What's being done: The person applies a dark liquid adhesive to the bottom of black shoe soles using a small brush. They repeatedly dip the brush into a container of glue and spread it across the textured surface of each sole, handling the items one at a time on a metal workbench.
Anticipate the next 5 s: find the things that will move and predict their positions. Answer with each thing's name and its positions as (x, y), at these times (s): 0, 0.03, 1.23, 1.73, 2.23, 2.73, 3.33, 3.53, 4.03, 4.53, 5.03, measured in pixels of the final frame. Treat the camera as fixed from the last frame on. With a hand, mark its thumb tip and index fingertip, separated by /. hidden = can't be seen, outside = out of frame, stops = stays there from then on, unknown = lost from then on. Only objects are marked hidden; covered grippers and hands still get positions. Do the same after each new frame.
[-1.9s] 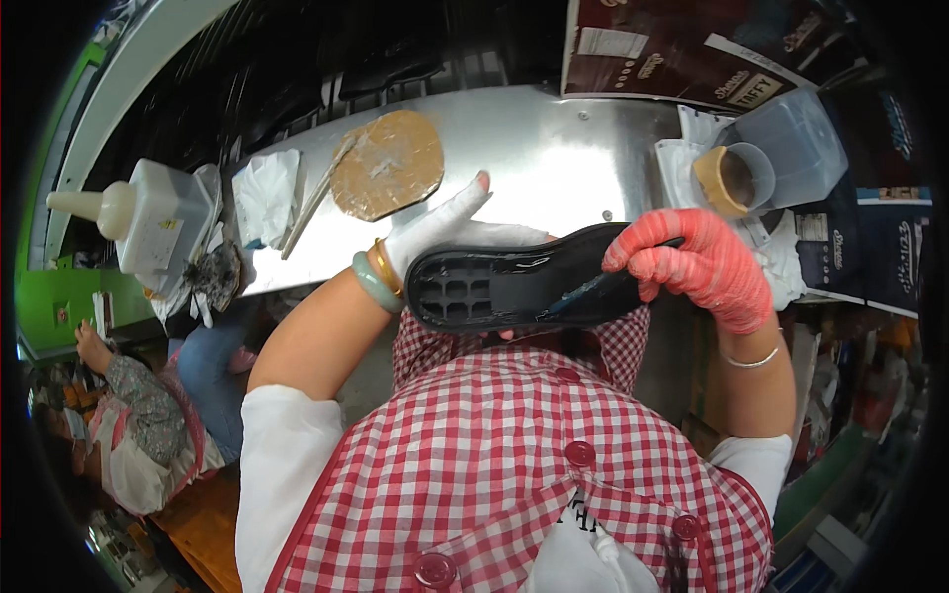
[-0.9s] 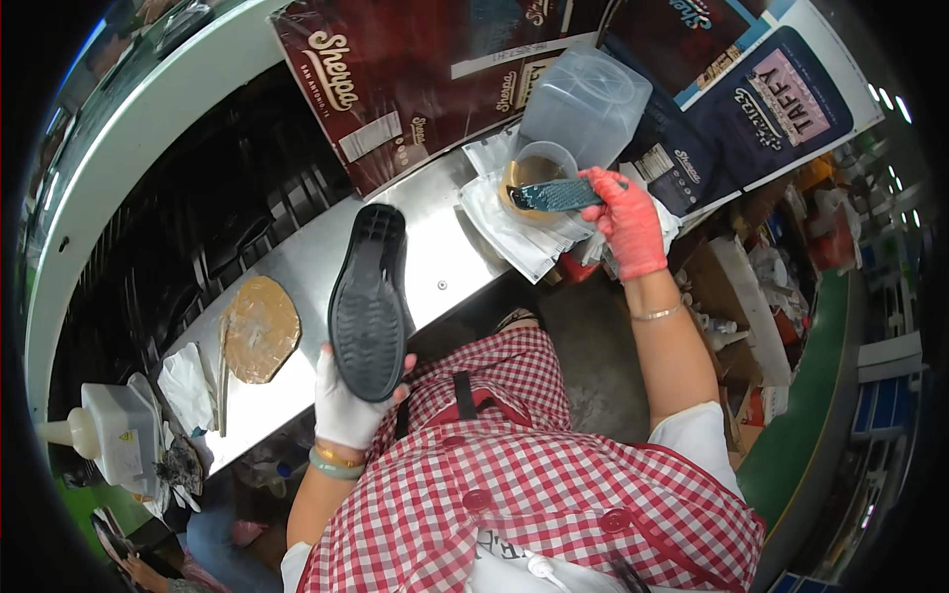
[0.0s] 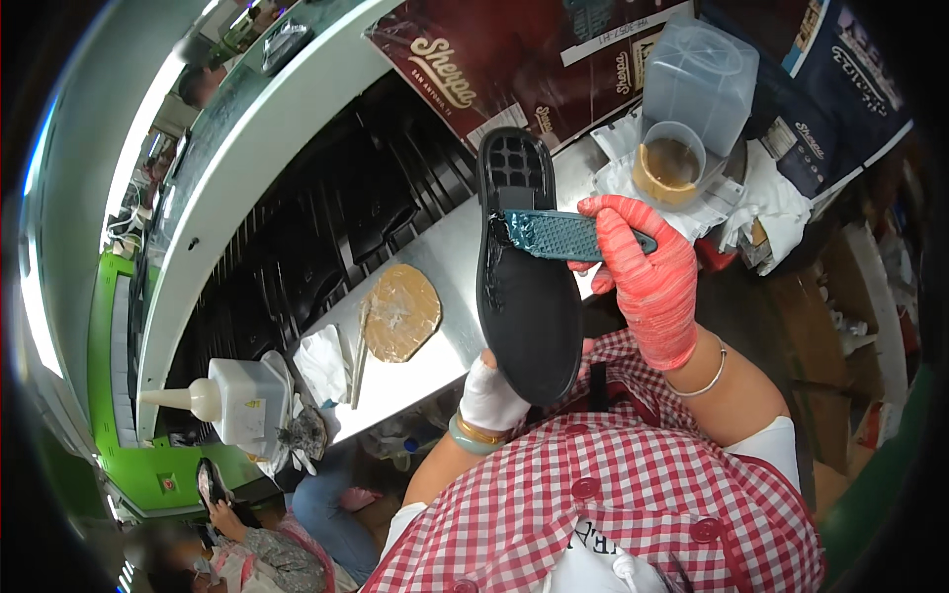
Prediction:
black shoe sole: (526, 270) (527, 268) (527, 266) (543, 274) (538, 310) (501, 312) (510, 316) (502, 319) (491, 325) (499, 320) (506, 314)
teal glue brush: (566, 236) (570, 231) (549, 314) (536, 353) (464, 350) (445, 318) (474, 303) (486, 294) (531, 274) (532, 273) (482, 317)
left hand: (484, 352)/(552, 299) (486, 358)/(556, 304) (465, 320)/(526, 286) (457, 316)/(517, 289) (441, 311)/(495, 307) (441, 320)/(465, 300) (426, 284)/(459, 303) (419, 284)/(452, 299) (409, 281)/(445, 296) (416, 287)/(458, 302) (427, 298)/(471, 312)
right hand: (604, 216)/(583, 211) (607, 210)/(586, 204) (574, 286)/(558, 292) (555, 335)/(543, 333) (459, 320)/(465, 329) (438, 293)/(446, 302) (465, 277)/(473, 284) (478, 272)/(482, 279) (525, 248)/(523, 259) (552, 256)/(544, 258) (519, 337)/(503, 321)

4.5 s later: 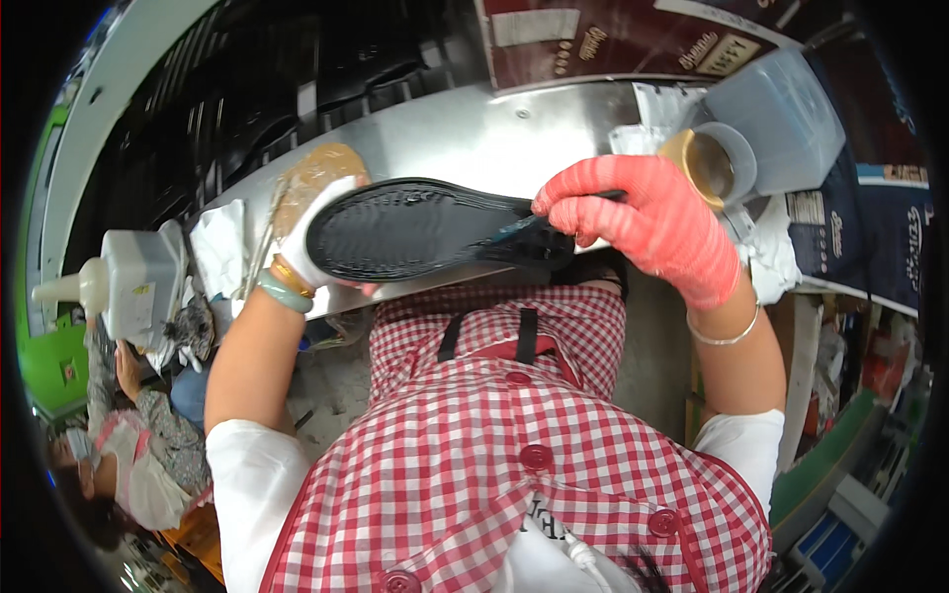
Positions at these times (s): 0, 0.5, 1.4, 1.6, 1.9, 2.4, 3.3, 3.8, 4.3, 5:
teal glue brush: (522, 225) (432, 253) (585, 140) (552, 155) (554, 146) (537, 158) (542, 130) (547, 133) (543, 135) (609, 185)
left hand: (353, 179)/(399, 210) (363, 194)/(411, 226) unknown
right hand: (560, 217)/(544, 211) (473, 294)/(459, 268) (637, 230)/(647, 180) (575, 229)/(580, 199) (552, 212)/(548, 182) (524, 208)/(511, 180) (539, 182)/(526, 154) (537, 187)/(527, 155) (530, 191)/(525, 157) (619, 252)/(640, 212)

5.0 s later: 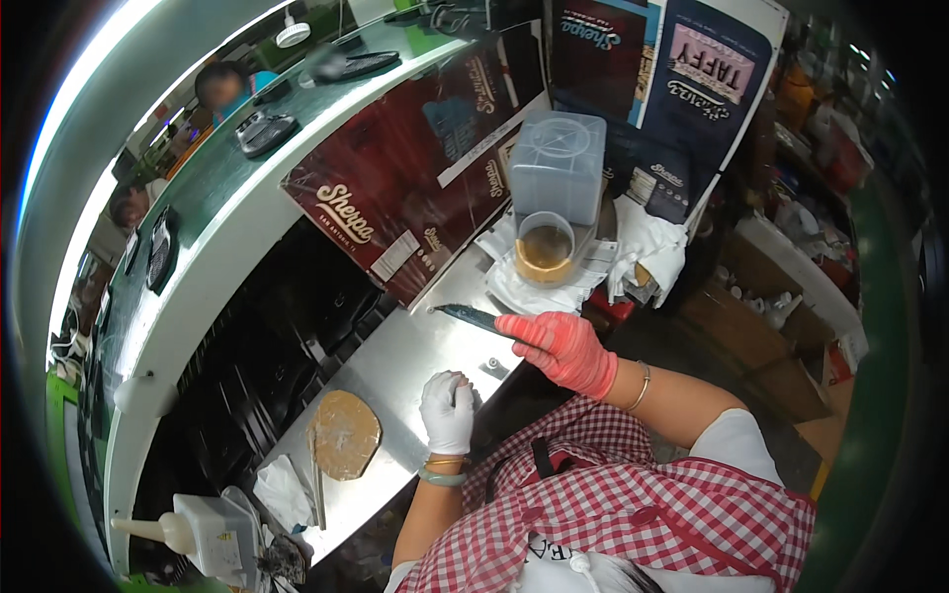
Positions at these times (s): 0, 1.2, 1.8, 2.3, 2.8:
teal glue brush: (479, 319) (406, 388) (419, 400) (413, 406) (362, 416)
left hand: (462, 385)/(463, 382) (439, 384)/(435, 371) (455, 401)/(444, 373) (477, 405)/(467, 379) (494, 392)/(474, 364)
right hand: (517, 348)/(505, 318) (426, 389)/(414, 376) (443, 396)/(430, 387) (440, 396)/(428, 388) (372, 395)/(367, 397)

